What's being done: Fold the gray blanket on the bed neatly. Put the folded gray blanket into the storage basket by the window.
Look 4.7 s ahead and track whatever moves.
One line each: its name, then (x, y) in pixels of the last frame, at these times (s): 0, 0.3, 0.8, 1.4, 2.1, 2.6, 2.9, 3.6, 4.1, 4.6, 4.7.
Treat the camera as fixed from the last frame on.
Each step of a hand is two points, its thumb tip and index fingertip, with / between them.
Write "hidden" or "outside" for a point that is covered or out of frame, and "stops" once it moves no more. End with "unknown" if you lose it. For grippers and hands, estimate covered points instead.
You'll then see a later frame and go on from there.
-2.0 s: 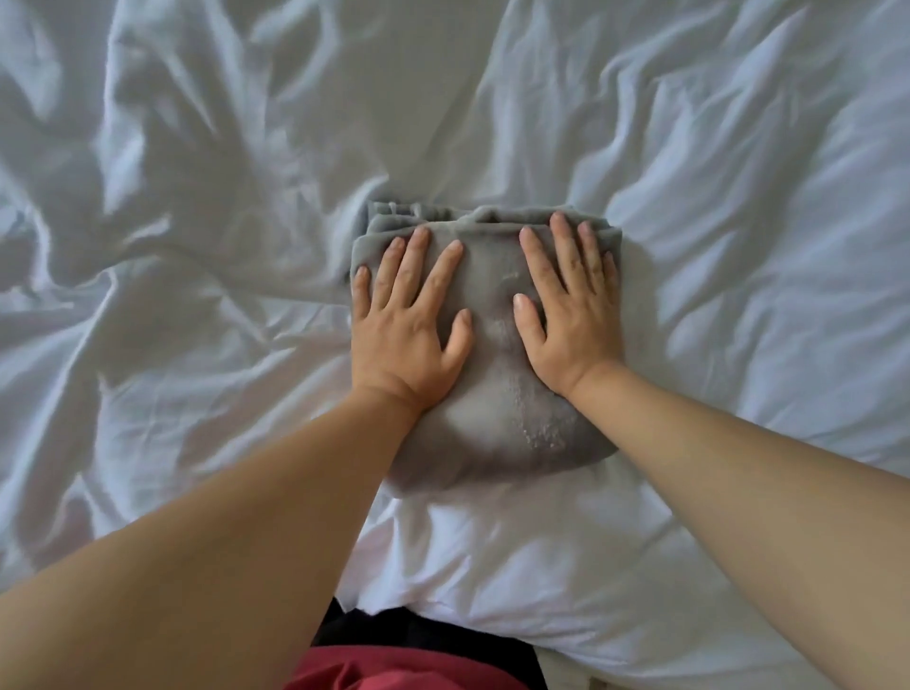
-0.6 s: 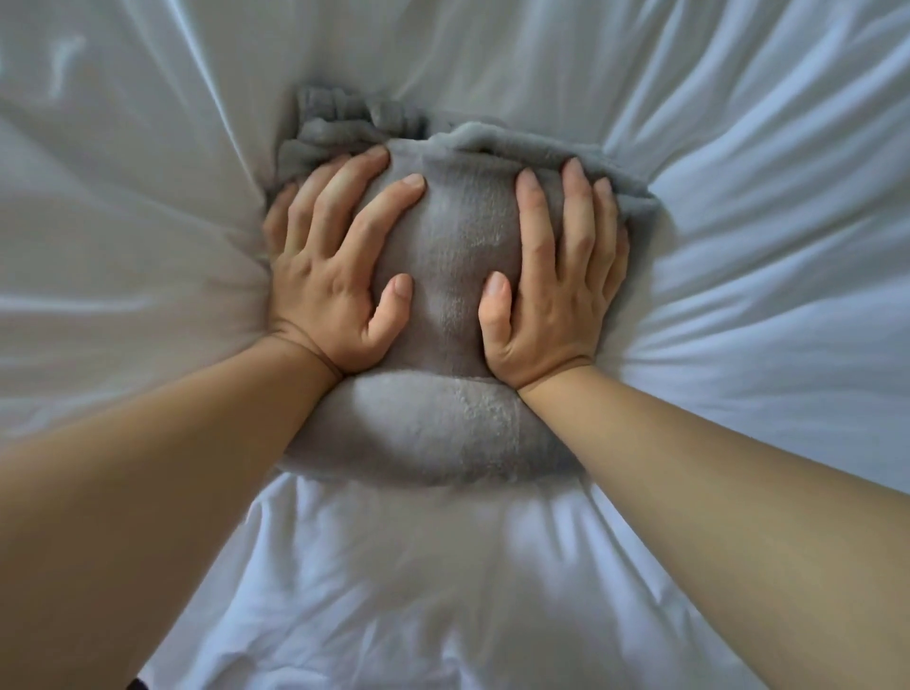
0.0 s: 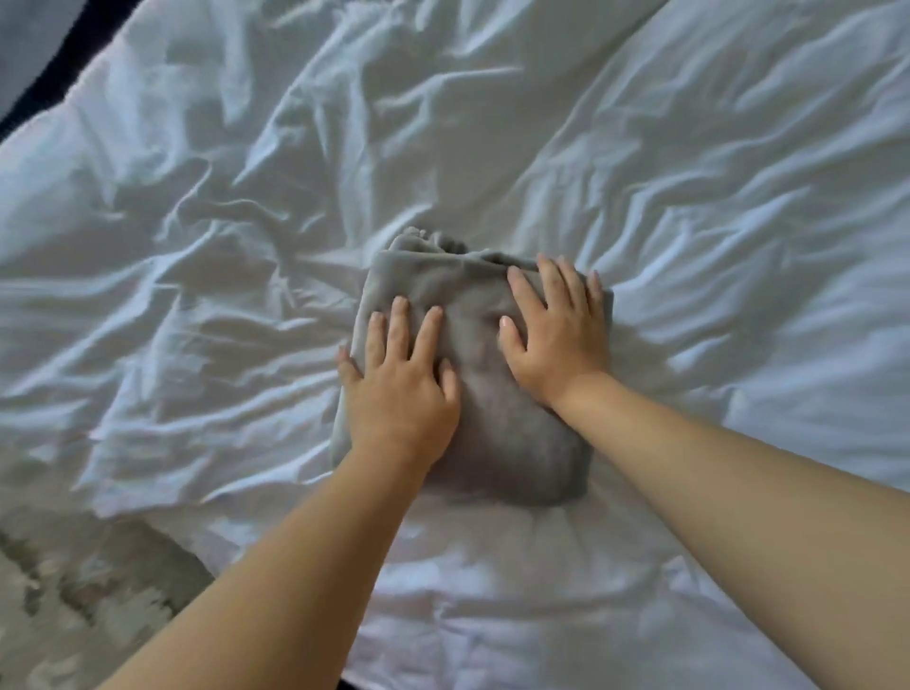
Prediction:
folded gray fleece blanket: (472, 370) (469, 361) (474, 348) (481, 367) (481, 364) (479, 362) (471, 400) hidden hidden hidden hidden
left hand: (446, 359)/(436, 302) (435, 362)/(432, 315) (442, 350)/(437, 306) (468, 316)/(471, 259) (468, 316)/(462, 259) (422, 333)/(389, 349) (381, 359)/(370, 362) unknown
right hand: (506, 318)/(516, 268) (514, 310)/(514, 267) (512, 307)/(514, 267) (532, 370)/(551, 325) (534, 365)/(552, 324) (535, 360)/(521, 372) (531, 425)/(530, 419) unknown

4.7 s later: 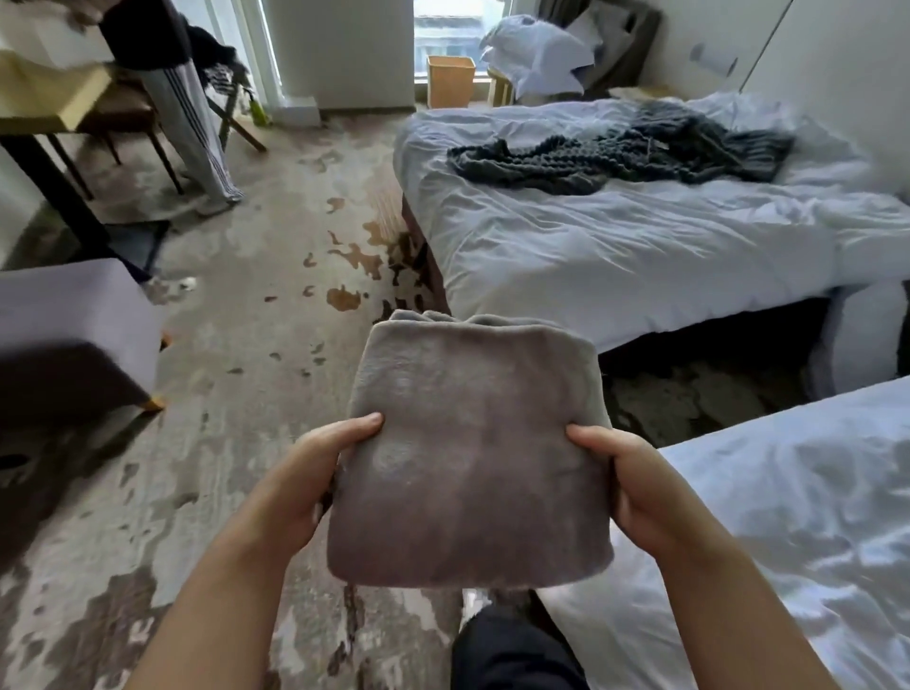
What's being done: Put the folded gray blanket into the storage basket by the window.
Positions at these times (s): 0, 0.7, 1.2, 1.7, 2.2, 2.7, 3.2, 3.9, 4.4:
folded gray fleece blanket: (473, 451) (391, 212) (363, 127) (362, 95) (340, 46) (369, 24) (382, 13) (398, 2) outside
left hand: (384, 421)/(403, 431) (341, 198)/(346, 214) (327, 124)/(332, 133) (336, 88)/(340, 96) (314, 40)/(315, 50) (352, 18)/(354, 25) (367, 7)/(367, 8) outside/(386, 1) outside
right hand: (562, 434)/(540, 428) (434, 196)/(426, 210) (395, 118)/(390, 120) (387, 88)/(384, 92) (359, 40)/(359, 44) (387, 22)/(387, 23) (398, 12)/(399, 16) (411, 1)/(412, 4) outside/(445, 0)

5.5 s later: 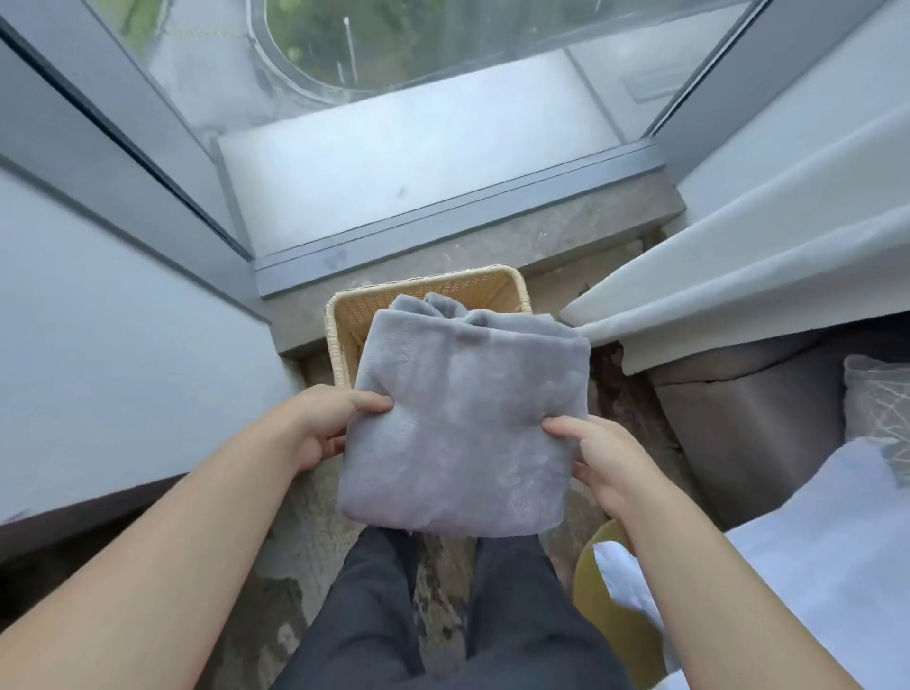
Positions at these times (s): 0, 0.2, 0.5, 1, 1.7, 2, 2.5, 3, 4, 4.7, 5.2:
folded gray fleece blanket: (466, 418) (450, 373) (435, 357) (429, 367) (428, 364) (428, 368) (430, 367) (430, 364) (430, 364) hidden hidden
left hand: (395, 403)/(389, 400) (394, 365)/(390, 361) (396, 355)/(398, 357) (396, 364)/(396, 372) (422, 354)/(415, 333) (419, 356)/(410, 336) (418, 355)/(409, 336) (381, 317)/(388, 328) outside unknown
right hand: (540, 424)/(533, 416) (502, 365)/(497, 362) (463, 341)/(464, 342) (455, 362)/(452, 363) (436, 350)/(439, 327) (435, 348)/(436, 328) (435, 346)/(437, 325) (492, 341)/(488, 348) (270, 506)/(306, 532) outside unknown

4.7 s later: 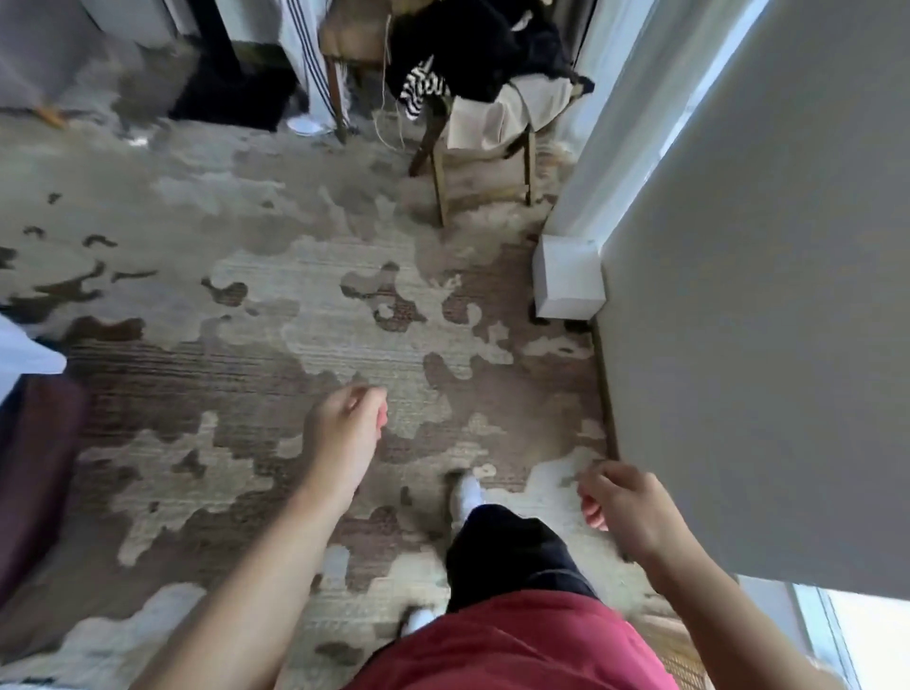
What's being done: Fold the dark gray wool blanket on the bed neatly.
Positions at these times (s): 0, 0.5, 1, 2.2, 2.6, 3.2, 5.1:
left hand: (379, 394)/(383, 423) (149, 191)/(150, 200) outside outside outside outside outside
right hand: (585, 485)/(583, 510) (291, 151)/(287, 150) (108, 56)/(103, 57) outside outside outside outside

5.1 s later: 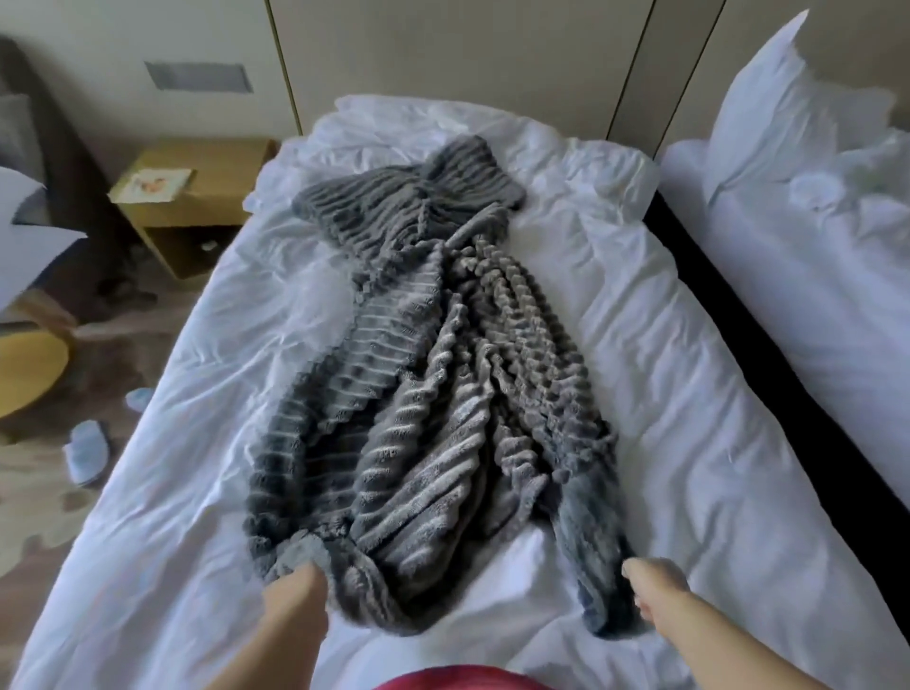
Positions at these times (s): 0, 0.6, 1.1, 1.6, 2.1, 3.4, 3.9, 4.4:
dark gray ribbed wool blanket: (441, 377) (440, 408) (443, 376) (439, 427) (453, 269) (434, 336) (475, 337) (480, 324)
left hand: (307, 570)/(307, 586) (399, 574)/(338, 570) (399, 417)/(359, 372) (414, 553)/(393, 558) (387, 143)/(387, 156) (315, 332)/(309, 362) (385, 308)/(395, 345) (604, 391)/(613, 429)
right hand: (628, 581)/(630, 585) (545, 498)/(575, 457) (490, 403)/(512, 361) (502, 534)/(510, 533) (535, 158)/(534, 155) (562, 402)/(587, 392) (661, 301)/(664, 278) (641, 338)/(622, 303)

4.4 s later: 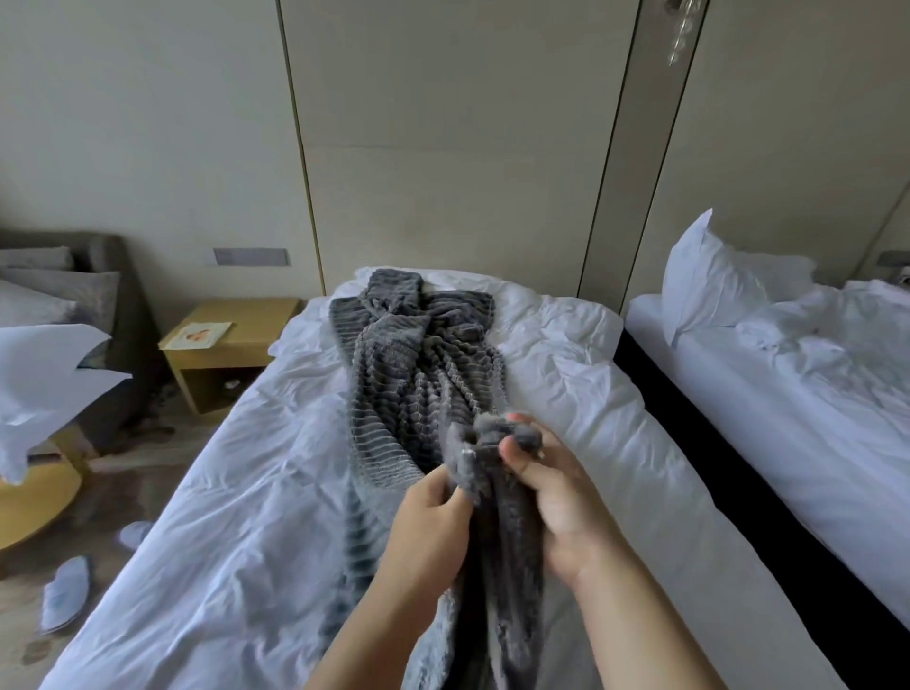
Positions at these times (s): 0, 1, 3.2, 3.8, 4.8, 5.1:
dark gray ribbed wool blanket: (434, 441) (431, 448) (397, 448) (414, 479) (414, 463) (415, 485)
left hand: (482, 474)/(489, 501) (467, 444)/(469, 455) (250, 421)/(270, 419) (267, 599)/(251, 621) outside (252, 630)/(241, 655)
right hand: (499, 438)/(500, 419) (565, 439)/(552, 430) (531, 413)/(524, 400) (631, 525)/(623, 516) (564, 674)/(562, 680) (618, 663)/(621, 667)

